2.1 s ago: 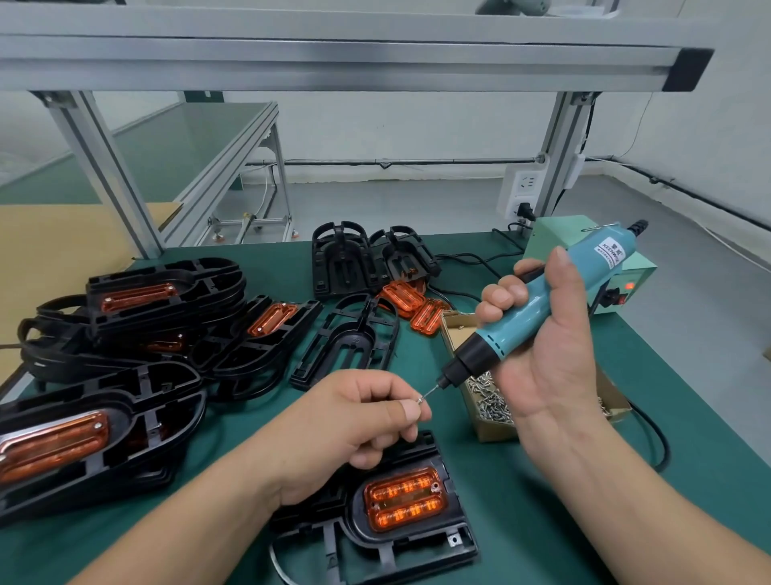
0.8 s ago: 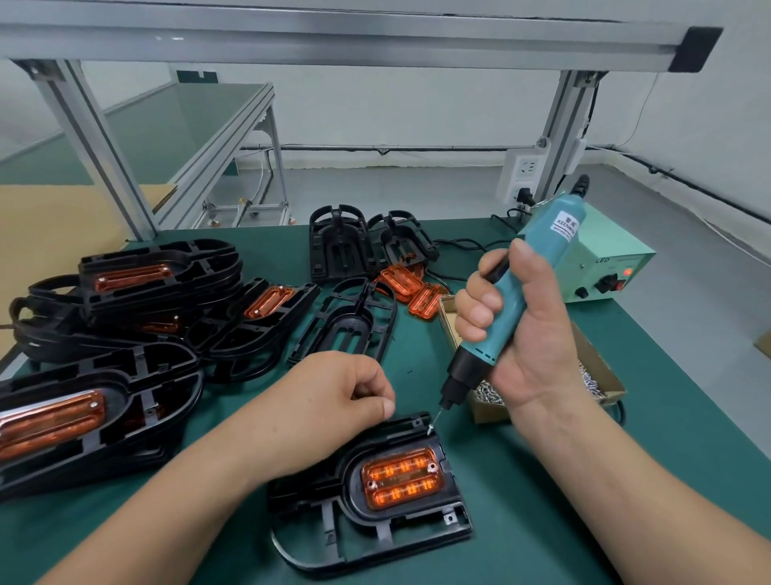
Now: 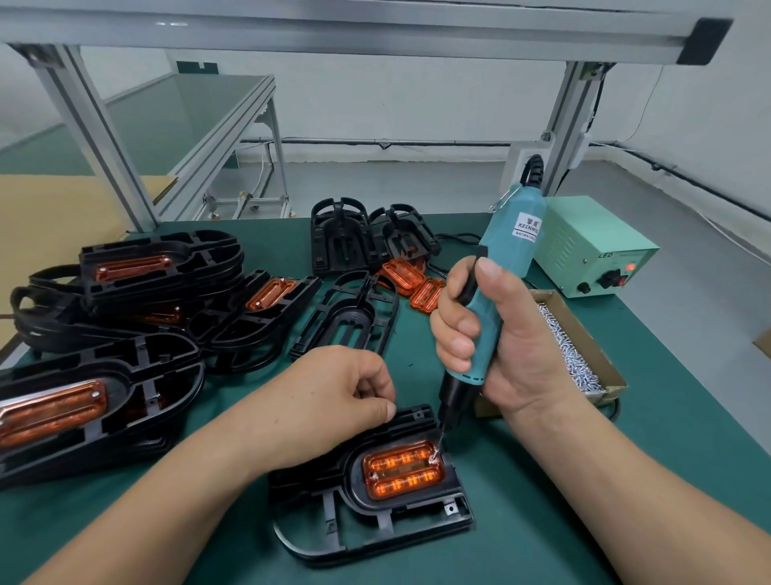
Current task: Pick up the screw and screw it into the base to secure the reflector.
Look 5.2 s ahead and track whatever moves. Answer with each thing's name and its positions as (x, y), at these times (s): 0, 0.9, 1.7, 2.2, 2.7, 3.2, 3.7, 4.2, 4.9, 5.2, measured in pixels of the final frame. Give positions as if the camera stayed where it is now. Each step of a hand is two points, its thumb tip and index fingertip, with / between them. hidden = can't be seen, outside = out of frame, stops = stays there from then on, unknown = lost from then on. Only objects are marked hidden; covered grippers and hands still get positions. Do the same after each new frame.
teal electric screwdriver: (495, 289) (492, 291) (536, 282) (551, 278) (549, 280) (544, 280) (543, 282) (539, 283) (532, 284) (522, 286)
left hand: (394, 406)/(391, 407) (392, 408)/(396, 411) (401, 398)/(418, 388) (419, 393)/(417, 392) (425, 404)/(425, 386) (427, 401)/(428, 378) (418, 396)/(423, 378) (418, 394)/(423, 376) (421, 389)/(422, 366) (422, 391)/(423, 367)
right hand: (470, 269)/(450, 293) (448, 309)/(440, 334) (529, 238)/(503, 259) (560, 227)/(533, 247) (556, 230)/(528, 250) (548, 231)/(521, 253) (545, 232)/(519, 251) (540, 232)/(515, 253) (545, 226)/(510, 251) (531, 228)/(501, 253)

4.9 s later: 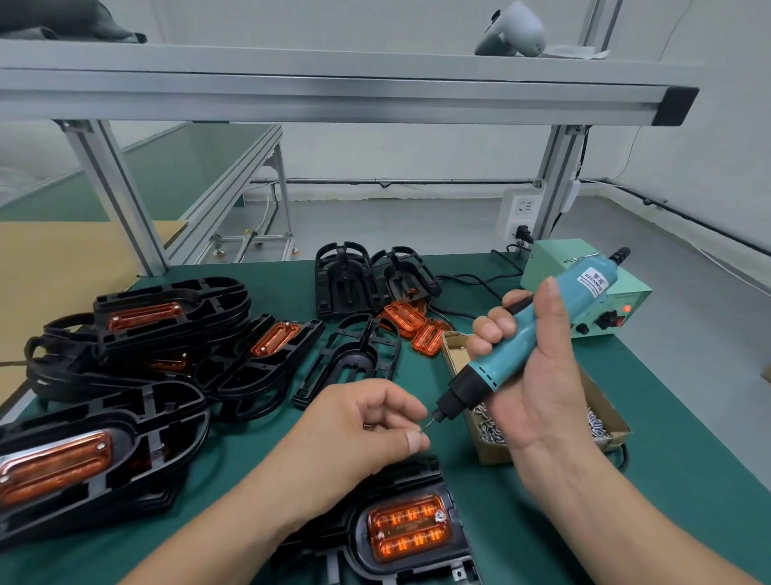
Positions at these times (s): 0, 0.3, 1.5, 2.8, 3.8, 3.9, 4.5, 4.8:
teal electric screwdriver: (530, 333) (520, 335) (525, 333) (461, 365) (419, 368) (417, 368) (417, 379) (431, 379)
black plastic base: (375, 539) (375, 539) (375, 539) (374, 550) stops
small silver screw: (423, 429) (423, 431) (421, 430) (382, 522) (374, 533) stops
left hand: (424, 439)/(425, 415) (426, 441)/(426, 416) (414, 438)/(417, 409) (375, 496)/(373, 466) (370, 504)/(355, 487) (370, 503)/(356, 486) (369, 496)/(364, 484) (370, 494)/(355, 482)
right hand: (539, 278)/(507, 300) (526, 279)/(499, 302) (531, 281)/(502, 301) (435, 337)/(416, 355) (361, 401)/(348, 396) (360, 402)/(346, 397) (335, 419)/(356, 429) (376, 411)/(355, 405)

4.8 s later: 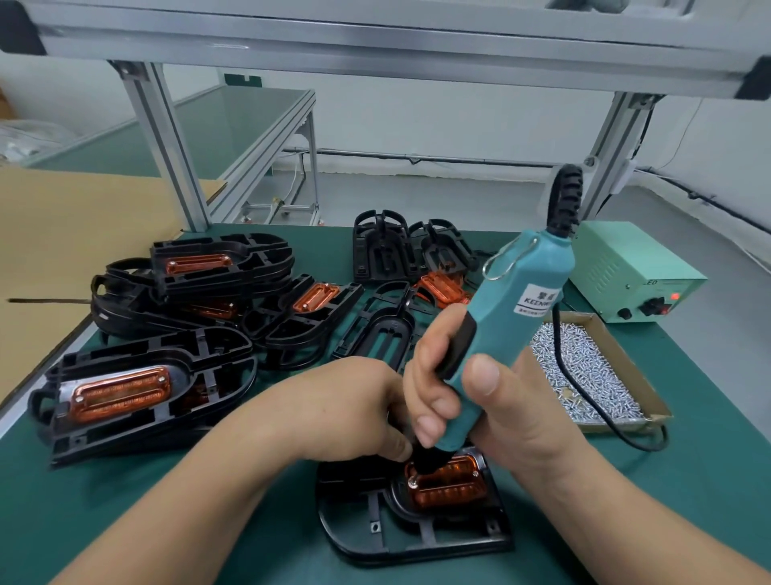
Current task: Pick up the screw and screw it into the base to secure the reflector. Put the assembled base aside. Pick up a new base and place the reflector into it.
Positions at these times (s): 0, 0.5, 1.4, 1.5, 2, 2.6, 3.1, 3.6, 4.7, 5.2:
teal electric screwdriver: (496, 332) (555, 309) (600, 300) (600, 298) (600, 298) (598, 297) (596, 298) (594, 298) (610, 294) (616, 293)
black plastic base: (411, 498) (413, 498) (330, 302) (328, 295) (305, 300) stops
orange reflector: (446, 481) (447, 486) (345, 282) (340, 276) (315, 287) (315, 289) (321, 286) stops
black plastic base: (381, 328) (381, 328) (381, 328) (381, 328) (381, 328) (381, 328) (381, 328) (381, 328) (420, 349) (432, 362)
black base with orange reflector: (222, 263) (222, 263) (222, 263) (222, 263) (222, 263) (239, 257) (247, 256) stops
left hand: (407, 446)/(394, 433) (408, 442)/(388, 431) (310, 287)/(277, 290) (304, 285)/(274, 282) (283, 284)/(254, 295) (281, 268)/(284, 264) (272, 258)/(250, 279) (275, 257)/(250, 273) (460, 394)/(434, 393) (371, 363)/(422, 337)
right hand: (444, 355)/(413, 354) (560, 269)/(518, 284) (606, 252)/(583, 270) (603, 250)/(581, 270) (598, 251)/(577, 269) (599, 249)/(574, 268) (596, 250)/(574, 268) (597, 251)/(572, 268) (615, 246)/(592, 264) (621, 246)/(598, 264)

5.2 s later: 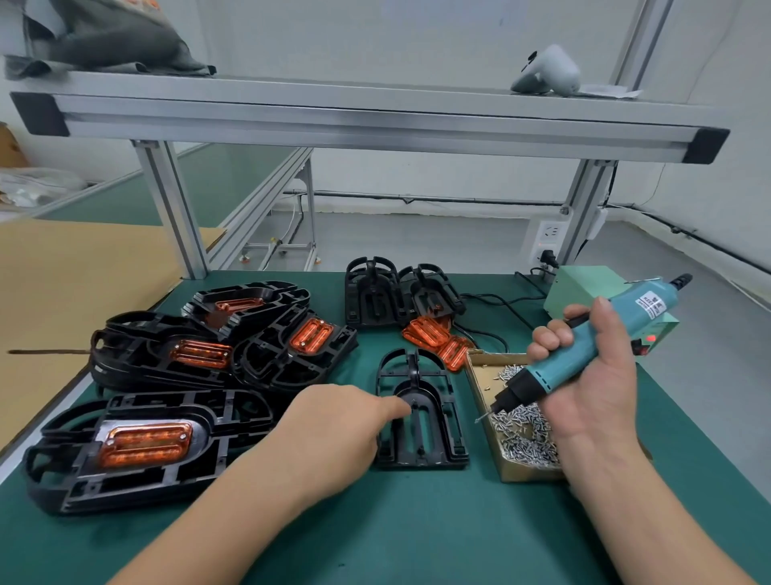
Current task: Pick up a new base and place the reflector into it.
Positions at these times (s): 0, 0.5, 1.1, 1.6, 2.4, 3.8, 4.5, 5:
black plastic base: (419, 410) (409, 464) (410, 489) (416, 505) stops
orange reflector: (429, 332) (429, 332) (429, 332) (429, 332) (435, 331) (419, 449) (455, 498) (448, 488)
left hand: (360, 412)/(410, 384) (432, 504)/(436, 459) (404, 422)/(395, 408) (403, 401)/(399, 408) (406, 331)/(420, 331) (411, 453)/(403, 441) (447, 501)/(437, 487) (438, 489)/(421, 479)

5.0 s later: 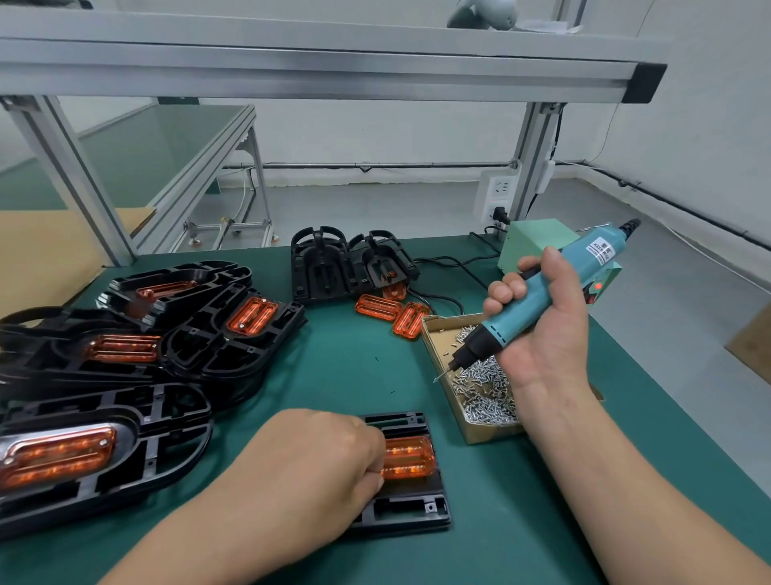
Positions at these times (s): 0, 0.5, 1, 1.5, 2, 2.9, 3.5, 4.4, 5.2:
orange reflector: (400, 458) (397, 464) (395, 466) (391, 468) (395, 470) (394, 472) (396, 473) (377, 443) (392, 445)
left hand: (390, 461)/(374, 452) (395, 452)/(384, 432) (393, 457)/(393, 438) (355, 413)/(365, 401) (384, 441)/(361, 397) (382, 448)/(383, 409) (411, 484)/(403, 439) (366, 407)/(364, 411) (390, 435)/(386, 430)

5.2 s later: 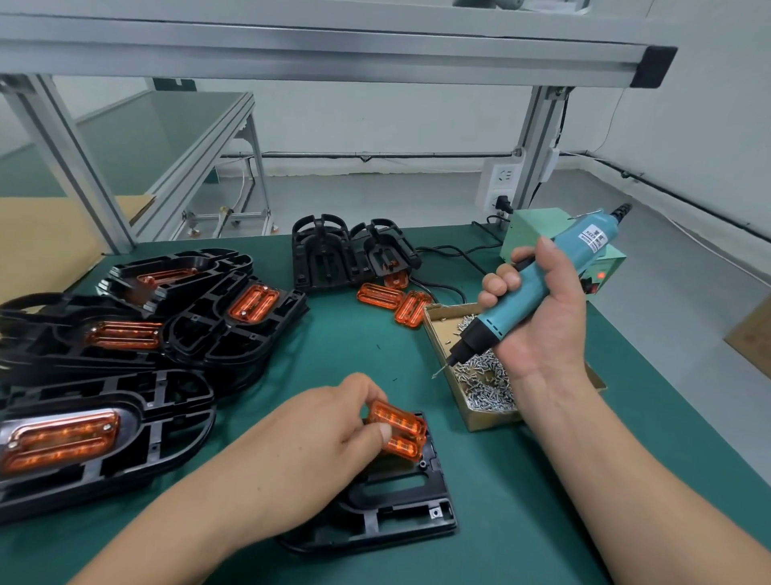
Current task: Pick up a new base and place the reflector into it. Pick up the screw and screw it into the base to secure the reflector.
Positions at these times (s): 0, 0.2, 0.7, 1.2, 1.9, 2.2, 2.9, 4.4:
teal electric screwdriver: (537, 285) (536, 285) (535, 286) (536, 285) (540, 285) (559, 281) (601, 284) (549, 285)
orange reflector: (395, 431) (388, 448) (383, 462) (394, 469) stops
left hand: (394, 421)/(390, 416) (391, 424)/(373, 425) (370, 434)/(350, 442) (391, 443)/(374, 431) (394, 448)/(395, 434) (362, 407)/(398, 390) (496, 372)/(498, 369) (403, 373)/(415, 366)
right hand: (531, 242)/(517, 261) (530, 244)/(516, 261) (527, 244)/(513, 262) (529, 244)/(514, 262) (534, 243)/(520, 261) (556, 237)/(543, 256) (607, 244)/(594, 259) (544, 240)/(531, 256)

